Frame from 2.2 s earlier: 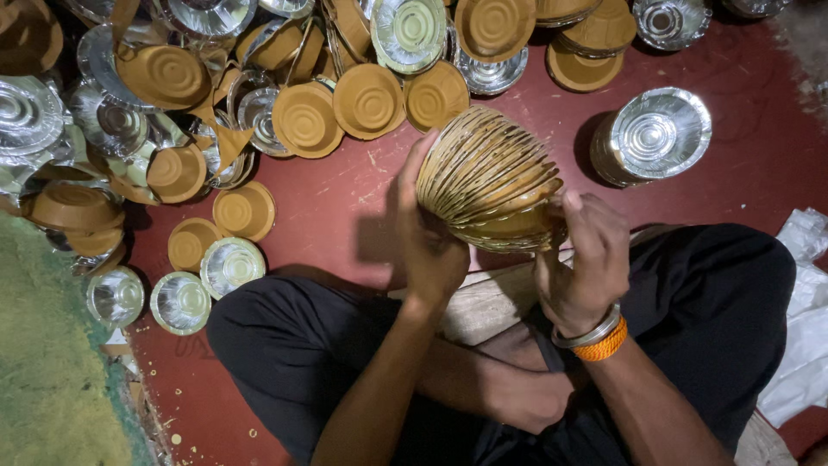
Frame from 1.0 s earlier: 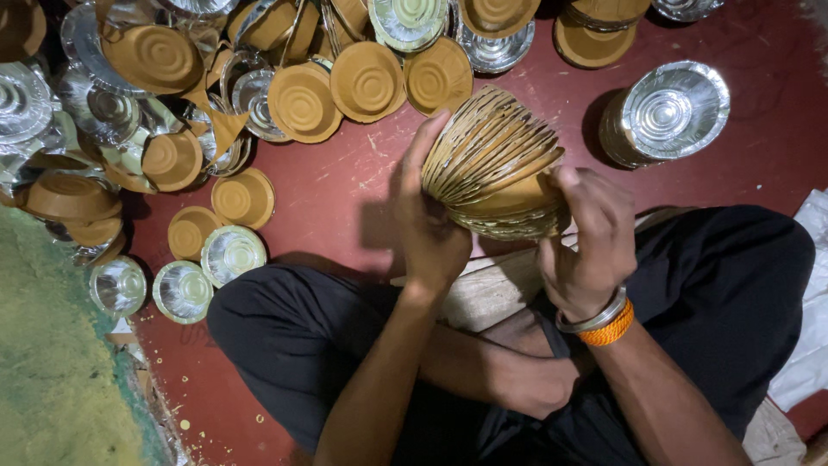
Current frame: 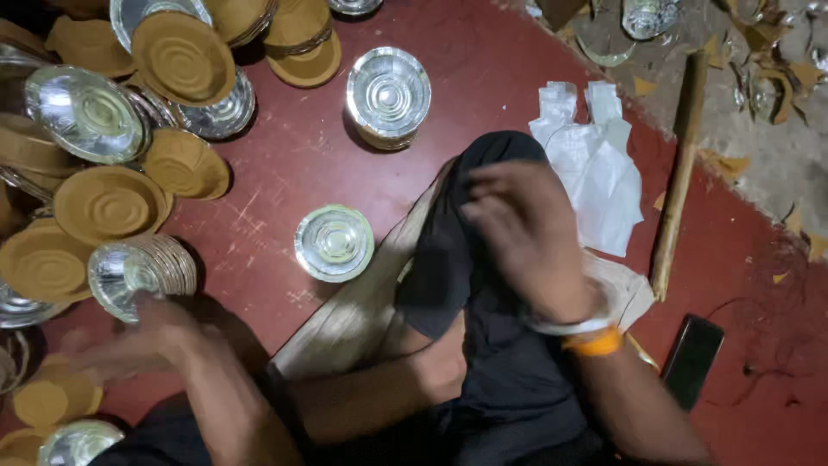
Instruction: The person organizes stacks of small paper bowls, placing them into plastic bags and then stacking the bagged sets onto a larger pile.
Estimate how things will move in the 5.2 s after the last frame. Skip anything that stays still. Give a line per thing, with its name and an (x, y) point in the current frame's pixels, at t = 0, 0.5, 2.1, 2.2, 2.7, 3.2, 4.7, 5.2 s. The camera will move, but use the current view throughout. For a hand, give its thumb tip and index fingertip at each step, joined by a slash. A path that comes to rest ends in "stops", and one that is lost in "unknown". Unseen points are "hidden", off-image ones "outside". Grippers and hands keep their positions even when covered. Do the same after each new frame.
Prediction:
small stack of paper bowls: (334, 242) (334, 242) (334, 242) (334, 242) (334, 242) (263, 241) (296, 272) (303, 260)
clear plastic bag: hidden (494, 195) (295, 259) (289, 269) (272, 265) (281, 228) (292, 264) (296, 251)
left hand: (134, 298)/(88, 334) (358, 241)/(362, 213) (269, 236)/(281, 236) (260, 243)/(269, 244) (185, 247)/(202, 241) (217, 242)/(233, 236) (247, 232)/(244, 243) (269, 229)/(281, 234)
right hand: (481, 223)/(487, 191) (508, 230)/(530, 186) (451, 208)/(450, 161) (366, 232)/(345, 191) (319, 216)/(301, 217) (296, 229)/(273, 181) (291, 230)/(270, 225) (282, 215)/(272, 203)

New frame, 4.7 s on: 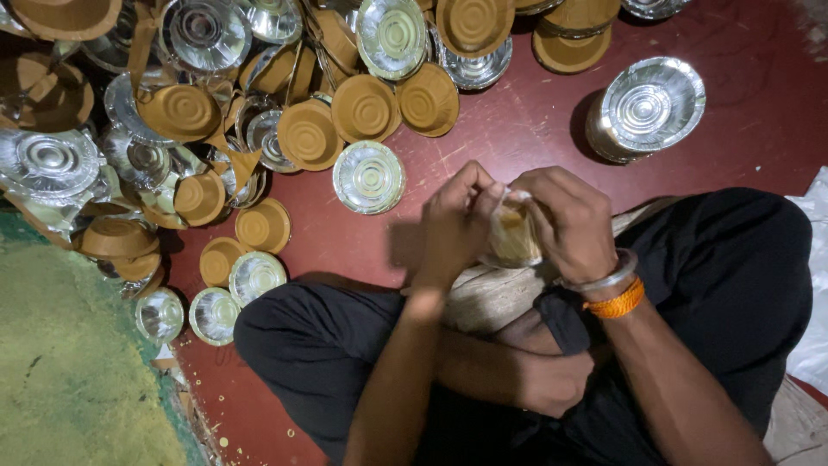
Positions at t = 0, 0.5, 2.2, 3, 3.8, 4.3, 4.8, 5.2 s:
stack of foil-lined paper bowls: (369, 177) (369, 177) (401, 151) (479, 157) (477, 164) stops
left hand: (498, 183)/(488, 191) (505, 189)/(508, 198) (389, 180)/(380, 175) (475, 209)/(436, 128) (486, 186)/(422, 127) (476, 186)/(428, 129) (478, 187)/(429, 126) (473, 182)/(431, 130)
right hand: (526, 200)/(517, 187) (523, 184)/(523, 169) (555, 157)/(580, 107) (543, 181)/(545, 176) (536, 190)/(529, 167) (527, 189)/(525, 173) (534, 196)/(527, 169) (532, 192)/(526, 158)

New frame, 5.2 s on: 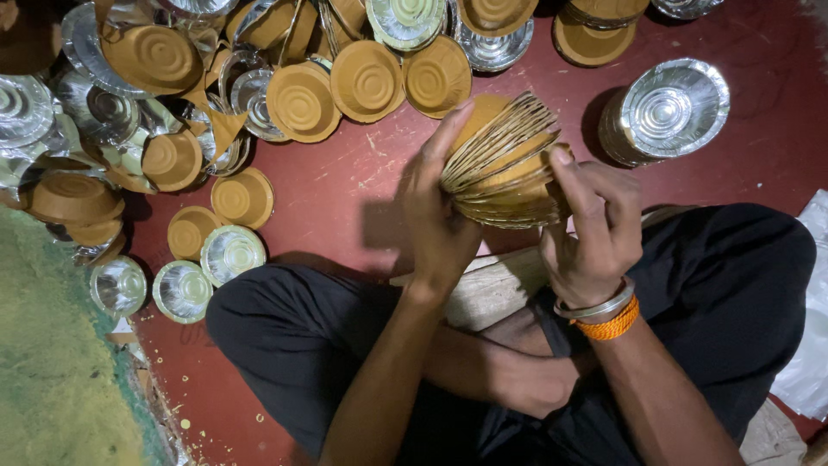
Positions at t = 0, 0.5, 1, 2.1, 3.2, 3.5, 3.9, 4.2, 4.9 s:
stack of foil-lined paper bowls: (502, 150) (503, 149) (505, 158) (398, 159) stops
small stack of paper bowls: hidden hidden (518, 201) hidden (537, 215) (537, 215) (537, 215) (537, 215) (525, 223)
clear plastic bag: hidden hidden hidden (552, 242) (521, 204) (550, 159) (515, 203) (524, 222) (527, 216)
left hand: (494, 172)/(458, 106) (492, 176)/(462, 112) (463, 193)/(457, 128) (563, 215)/(559, 204) (484, 154)/(478, 175) (536, 175)/(537, 163) (499, 166)/(491, 178) (477, 144)/(496, 156) (476, 143)/(488, 147)
right hand: (555, 189)/(563, 151) (554, 195)/(573, 170) (535, 198)/(558, 172) (604, 270)/(614, 243) (802, 280)/(816, 290) outside (514, 188)/(512, 179) (563, 219)/(563, 221) (570, 176)/(569, 162)

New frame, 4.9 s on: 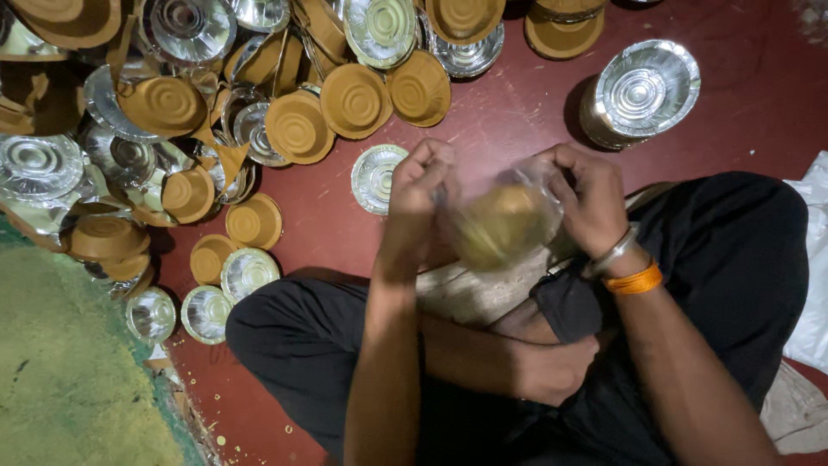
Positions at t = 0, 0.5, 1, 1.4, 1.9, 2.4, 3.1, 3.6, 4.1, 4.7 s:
stack of foil-lined paper bowls: (376, 179) (376, 179) (376, 179) (376, 179) (376, 179) (376, 179) (376, 179) (376, 179) (428, 162) (640, 78)
small stack of paper bowls: (499, 224) (476, 187) (499, 243) (510, 226) (504, 223) (490, 227) (517, 213) outside hidden hidden
tall stack of foil-lined paper bowls: (642, 93) (642, 93) (642, 93) (642, 93) (642, 93) (642, 93) (642, 93) (642, 93) (642, 93) (625, 94)
clear plastic bag: (502, 216) (494, 185) (500, 231) (504, 219) (504, 209) (490, 215) (513, 202) outside hidden hidden
left hand: (442, 155)/(455, 157) (456, 160)/(450, 172) (506, 193)/(498, 179) (474, 182)/(472, 180) (499, 180)/(505, 190) (477, 179)/(475, 170) (497, 181)/(488, 186) (431, 167)/(425, 160) (402, 154)/(391, 142) (498, 166)/(486, 146)
right hand: (537, 173)/(536, 160) (536, 190)/(532, 180) (510, 212)/(496, 196) (521, 194)/(513, 187) (504, 175)/(503, 163) (499, 186)/(495, 176) (531, 163)/(528, 159) outside (693, 180)/(732, 134) (652, 80)/(679, 60)

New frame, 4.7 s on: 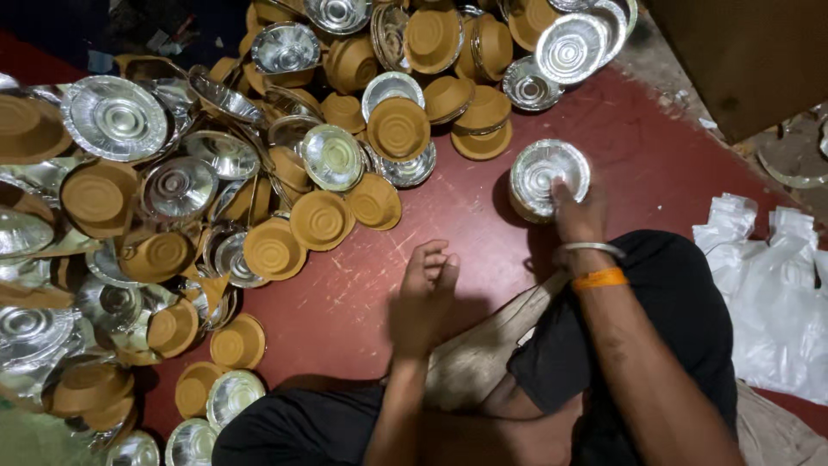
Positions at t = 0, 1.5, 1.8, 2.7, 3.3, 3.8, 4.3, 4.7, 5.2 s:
tall stack of foil-lined paper bowls: (546, 184) (426, 250) (421, 251) (419, 251) (419, 251) (431, 242) (488, 221) (533, 190) (533, 190)
left hand: (453, 263)/(441, 246) (421, 279)/(347, 243) (412, 273)/(341, 242) (404, 271)/(332, 247) (406, 274)/(335, 247) (419, 299)/(368, 246) (470, 294)/(425, 247) (466, 292)/(452, 246) (521, 294)/(535, 291)
right hand: (559, 174)/(575, 157) (480, 269)/(462, 269) (481, 277)/(460, 266) (467, 273)/(456, 265) (471, 270)/(449, 260) (466, 275)/(465, 263) (502, 214)/(499, 187) (621, 295)/(641, 274) outside

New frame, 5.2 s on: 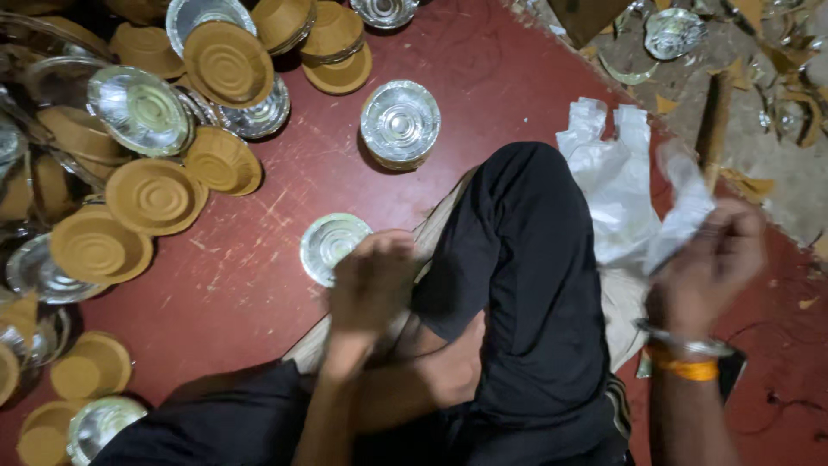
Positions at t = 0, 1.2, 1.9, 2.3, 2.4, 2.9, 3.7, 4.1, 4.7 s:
small stack of paper bowls: (334, 247) (334, 247) (334, 247) (345, 263) (331, 257) (318, 240) (339, 279) (346, 266) (354, 268)
clear plastic bag: (681, 201) (266, 236) (313, 287) (322, 246) (295, 247) (311, 240) (320, 272) (319, 267) (329, 267)
crumpled clear plastic bag: (678, 220) (407, 369) (425, 433) stops
left hand: (393, 248)/(408, 241) (186, 240)/(223, 242) (247, 228)/(246, 234) (295, 252)/(298, 244) (254, 251)/(266, 245) (262, 243)/(264, 252) (312, 240)/(295, 232) (271, 230)/(275, 241) (288, 225)/(292, 238)
right hand: (681, 233)/(683, 229) (491, 202)/(489, 195) (312, 265)/(322, 267) (339, 244)/(316, 197) (326, 244)/(304, 192) (365, 224)/(363, 217) (330, 259)/(319, 258) (325, 227)/(317, 228) (320, 245)/(304, 229)

